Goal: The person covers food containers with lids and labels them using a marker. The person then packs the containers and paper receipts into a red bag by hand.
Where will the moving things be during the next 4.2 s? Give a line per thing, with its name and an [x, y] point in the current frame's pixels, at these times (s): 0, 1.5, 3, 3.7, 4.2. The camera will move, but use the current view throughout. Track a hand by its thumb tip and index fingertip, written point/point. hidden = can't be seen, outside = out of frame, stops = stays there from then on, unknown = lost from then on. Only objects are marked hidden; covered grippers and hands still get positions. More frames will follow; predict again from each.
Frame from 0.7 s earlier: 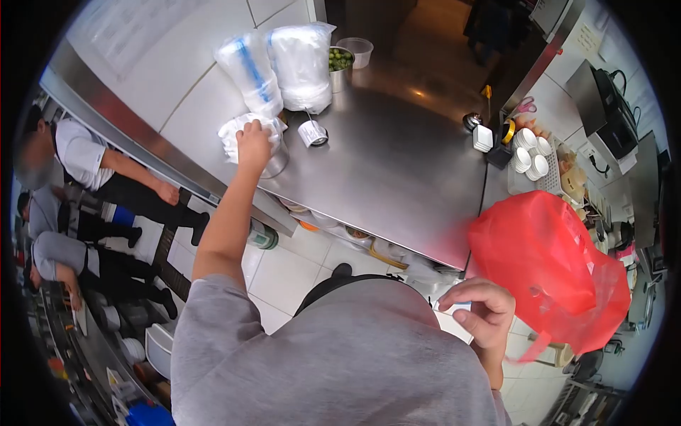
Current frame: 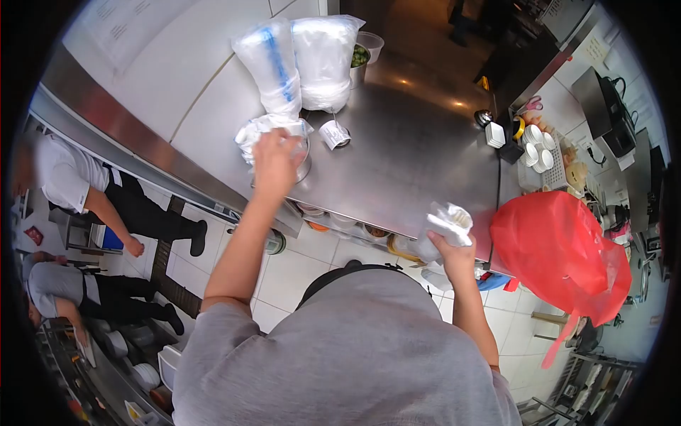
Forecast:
red tote bag: [559, 256] [581, 268] [582, 253] [573, 243] [571, 246]
clear plastic eco bag with napkins: [449, 226] [623, 335] hidden hidden hidden
Mann Hann printed flyer: hidden hidden [629, 267] [616, 246] [605, 252]
left hand: [301, 154]/[299, 141] [603, 264]/[607, 251] [623, 262]/[630, 237] [618, 206]/[624, 192] [630, 210]/[632, 182]
right hand: [429, 234]/[437, 221] [627, 357]/[626, 350] unknown

